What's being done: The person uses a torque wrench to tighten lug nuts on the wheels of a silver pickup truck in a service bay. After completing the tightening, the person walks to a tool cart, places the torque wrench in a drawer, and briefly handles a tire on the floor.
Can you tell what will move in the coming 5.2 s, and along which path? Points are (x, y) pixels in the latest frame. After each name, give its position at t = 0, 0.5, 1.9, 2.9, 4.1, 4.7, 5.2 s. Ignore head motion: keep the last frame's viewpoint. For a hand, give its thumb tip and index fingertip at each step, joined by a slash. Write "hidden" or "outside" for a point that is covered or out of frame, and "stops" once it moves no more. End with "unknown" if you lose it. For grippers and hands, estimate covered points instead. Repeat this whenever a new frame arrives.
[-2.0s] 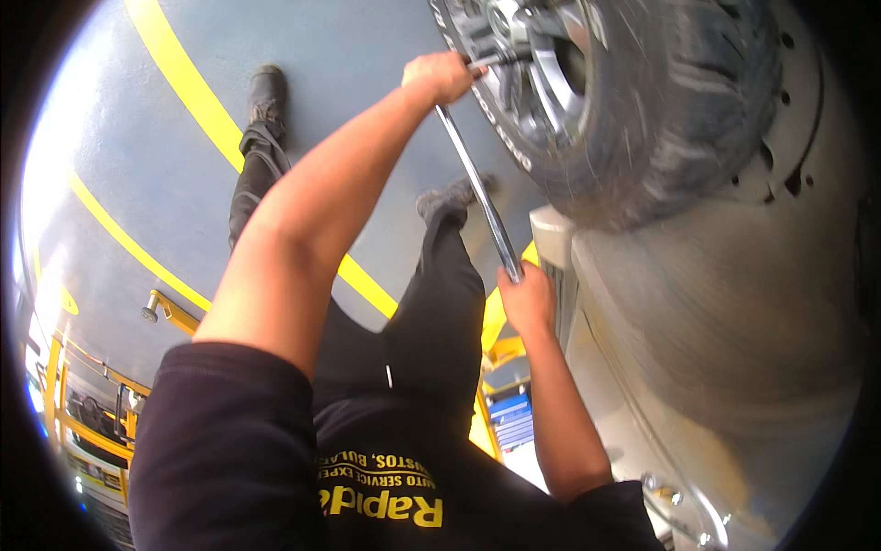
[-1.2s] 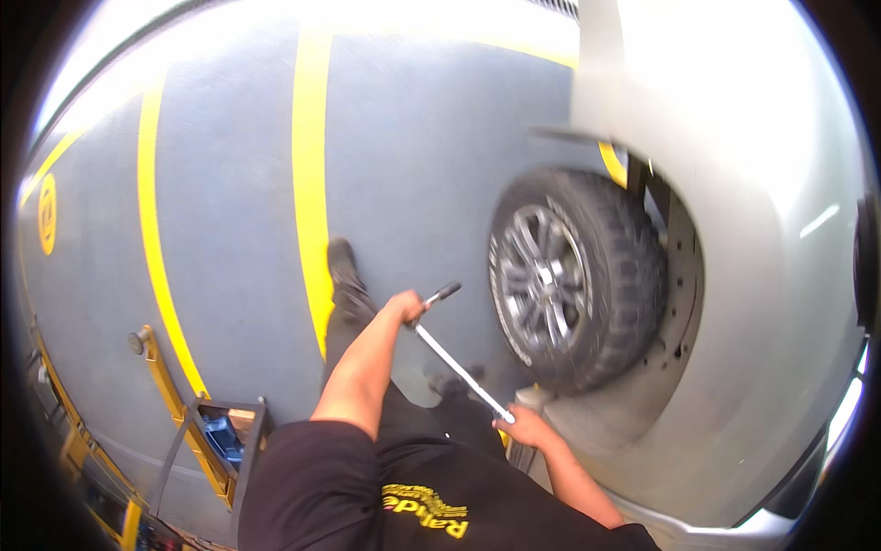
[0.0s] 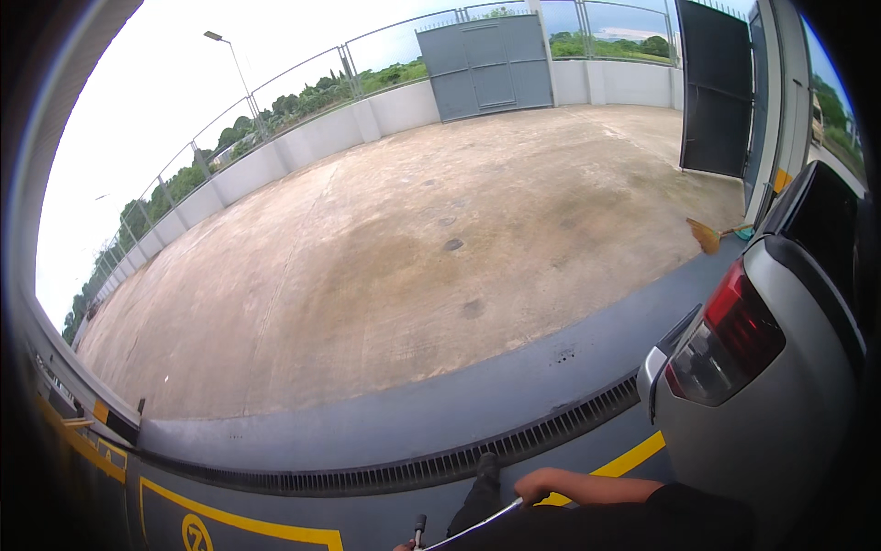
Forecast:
chrome torque wrench with socket: (471, 529) (495, 362) (696, 197) (793, 224) (841, 354) stops
left hand: (409, 530)/(421, 538) (457, 350)/(457, 364) (681, 198)/(678, 202) (792, 225)/(789, 225) (840, 381)/(838, 382) stops
right hand: (520, 509)/(529, 501) (546, 347)/(557, 365) (722, 192)/(723, 202) (801, 220)/(797, 228) (843, 329)/(841, 328) (834, 334)/(833, 333) (834, 333)/(833, 332)

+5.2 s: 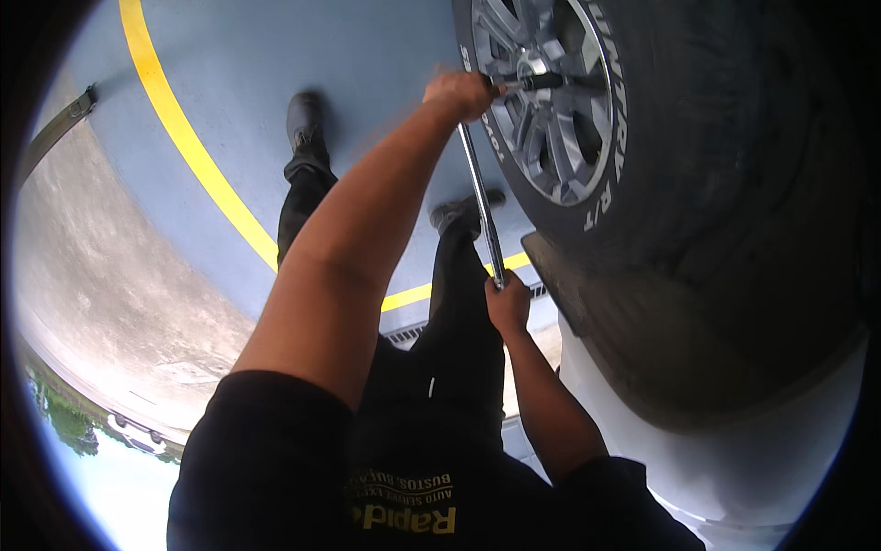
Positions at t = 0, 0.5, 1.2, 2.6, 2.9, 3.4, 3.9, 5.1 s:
chrome torque wrench with socket: (480, 193) (467, 230) (486, 213) (470, 198) (478, 204) (477, 182) (472, 181) (473, 161)
left hand: (502, 85)/(483, 93) (490, 120)/(470, 130) (512, 123)/(496, 120) (496, 114)/(482, 115) (499, 122)/(488, 123) (488, 92)/(476, 97) (492, 89)/(475, 94) (482, 62)/(471, 64)
right hand: (489, 280)/(497, 283) (482, 334)/(493, 341) (491, 283)/(498, 288) (478, 268)/(485, 271) (482, 275)/(490, 281) (489, 261)/(501, 270) (481, 256)/(491, 260) (490, 241)/(503, 249)

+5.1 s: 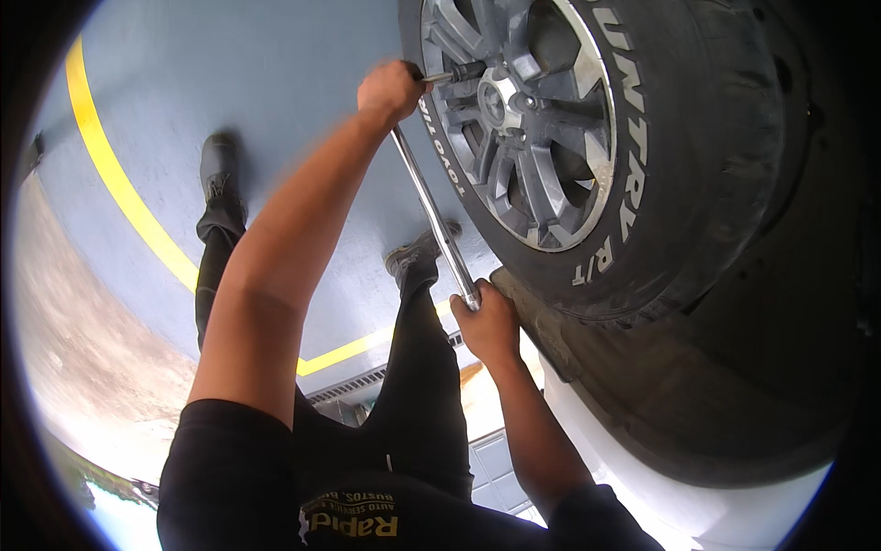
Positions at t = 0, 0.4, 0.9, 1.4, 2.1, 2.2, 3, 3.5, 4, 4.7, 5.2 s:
chrome torque wrench with socket: (428, 204) (415, 199) (418, 201) (434, 237) (439, 216) (435, 216) (425, 233) (459, 277) (450, 260) (449, 248) (383, 304)
left hand: (429, 83)/(416, 86) (428, 84)/(409, 89) (423, 89)/(412, 93) (430, 86)/(413, 97) (453, 78)/(429, 83) (453, 84)/(431, 89) (420, 88)/(410, 94) (455, 122)/(442, 121) (462, 130)/(450, 121) (455, 115)/(440, 113) (308, 205)/(312, 200)
right hand: (458, 294)/(473, 300) (439, 284)/(449, 287) (438, 282)/(451, 282) (470, 342)/(488, 340) (462, 310)/(475, 312) (460, 305)/(472, 307) (452, 341)/(474, 332) (484, 376)/(501, 372) (468, 352)/(482, 350) (473, 340)/(485, 335) (467, 428)/(491, 381)

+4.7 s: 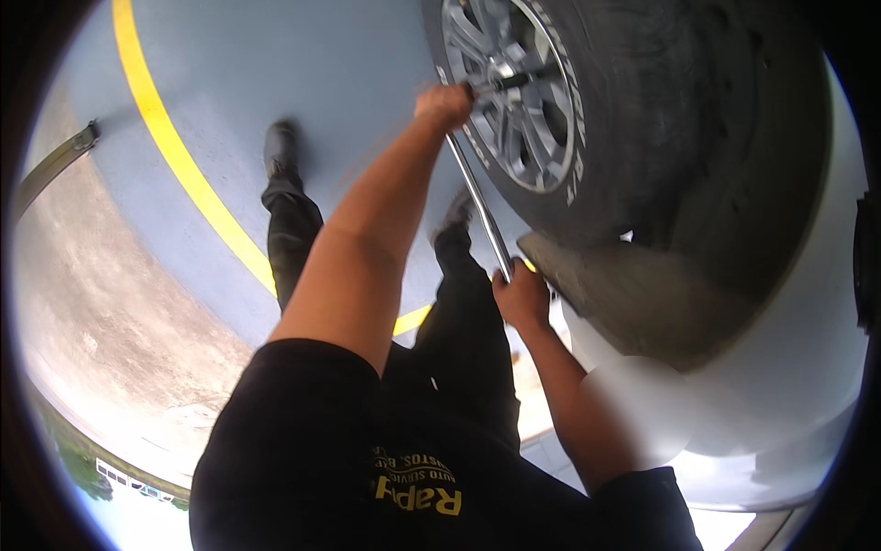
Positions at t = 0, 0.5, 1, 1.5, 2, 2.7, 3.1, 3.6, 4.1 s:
chrome torque wrench with socket: (476, 196) (423, 226) (76, 184) hidden hidden hidden hidden hidden hidden
left hand: (477, 96)/(467, 96) (365, 164)/(368, 163) (60, 190)/(72, 192) unknown
right hand: (498, 275)/(509, 273) (486, 309)/(506, 274) (59, 189)/(115, 127) unknown

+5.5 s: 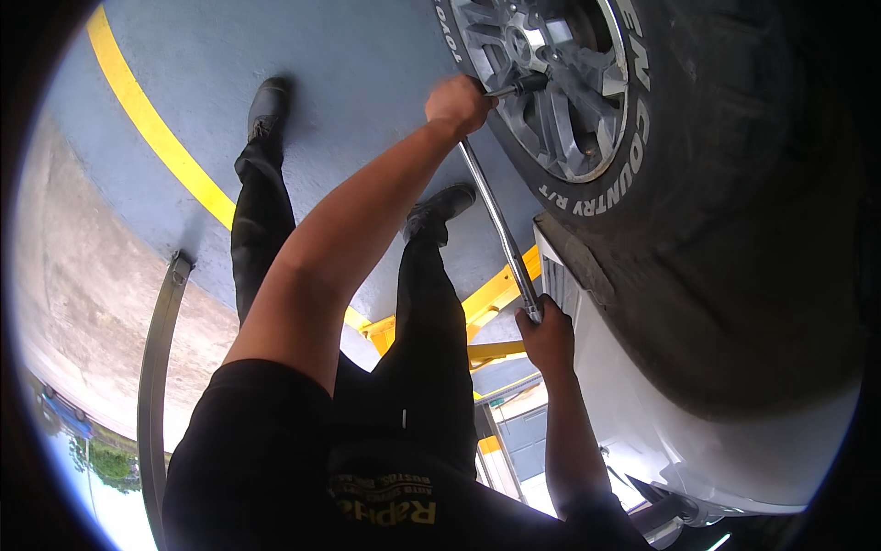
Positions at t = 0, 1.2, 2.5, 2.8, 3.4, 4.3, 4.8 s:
chrome torque wrench with socket: (496, 215) (474, 189) (468, 152) (463, 156) (456, 148) (459, 142) (455, 134)
left hand: (491, 94)/(475, 101) (474, 78)/(463, 78) (467, 50)/(454, 51) (467, 53)/(453, 53) (460, 50)/(452, 55) (468, 37)/(456, 33) (457, 21)/(443, 26)
right hand: (519, 311)/(534, 316) (500, 279)/(512, 281) (485, 241)/(501, 249) (484, 233)/(494, 236) (482, 231)/(492, 235) (482, 220)/(493, 224) (476, 213)/(486, 217)

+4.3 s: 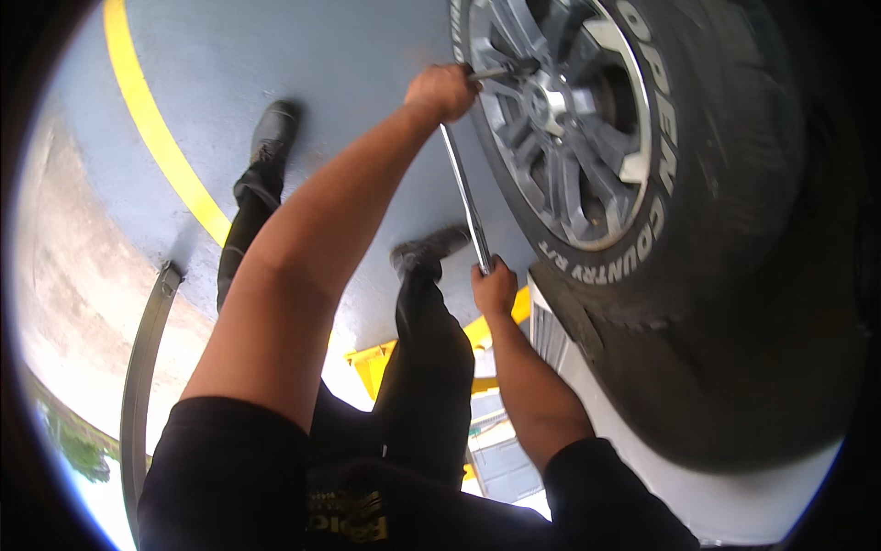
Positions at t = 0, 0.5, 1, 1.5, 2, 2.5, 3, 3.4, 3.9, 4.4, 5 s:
chrome torque wrench with socket: (463, 187) (459, 179) (455, 219) (477, 210) (465, 204) (469, 264) (516, 280) (493, 257) (497, 255) (486, 260) (81, 441)
left hand: (482, 80)/(468, 74) (472, 63)/(456, 65) (458, 78)/(450, 78) (491, 91)/(479, 87) (491, 81)/(472, 81) (475, 118)/(462, 118) (505, 138)/(489, 128) (503, 133)/(481, 128) (515, 129)/(490, 130) (471, 134)/(462, 135) unknown
right hand: (478, 264)/(488, 267) (473, 257)/(482, 261) (480, 317)/(495, 318) (490, 296)/(499, 300) (480, 284)/(490, 287) (491, 362)/(507, 361) (538, 371)/(550, 372) (516, 357)/(529, 353) (510, 347)/(526, 338) (501, 373)/(521, 360) (135, 436)/(134, 397)

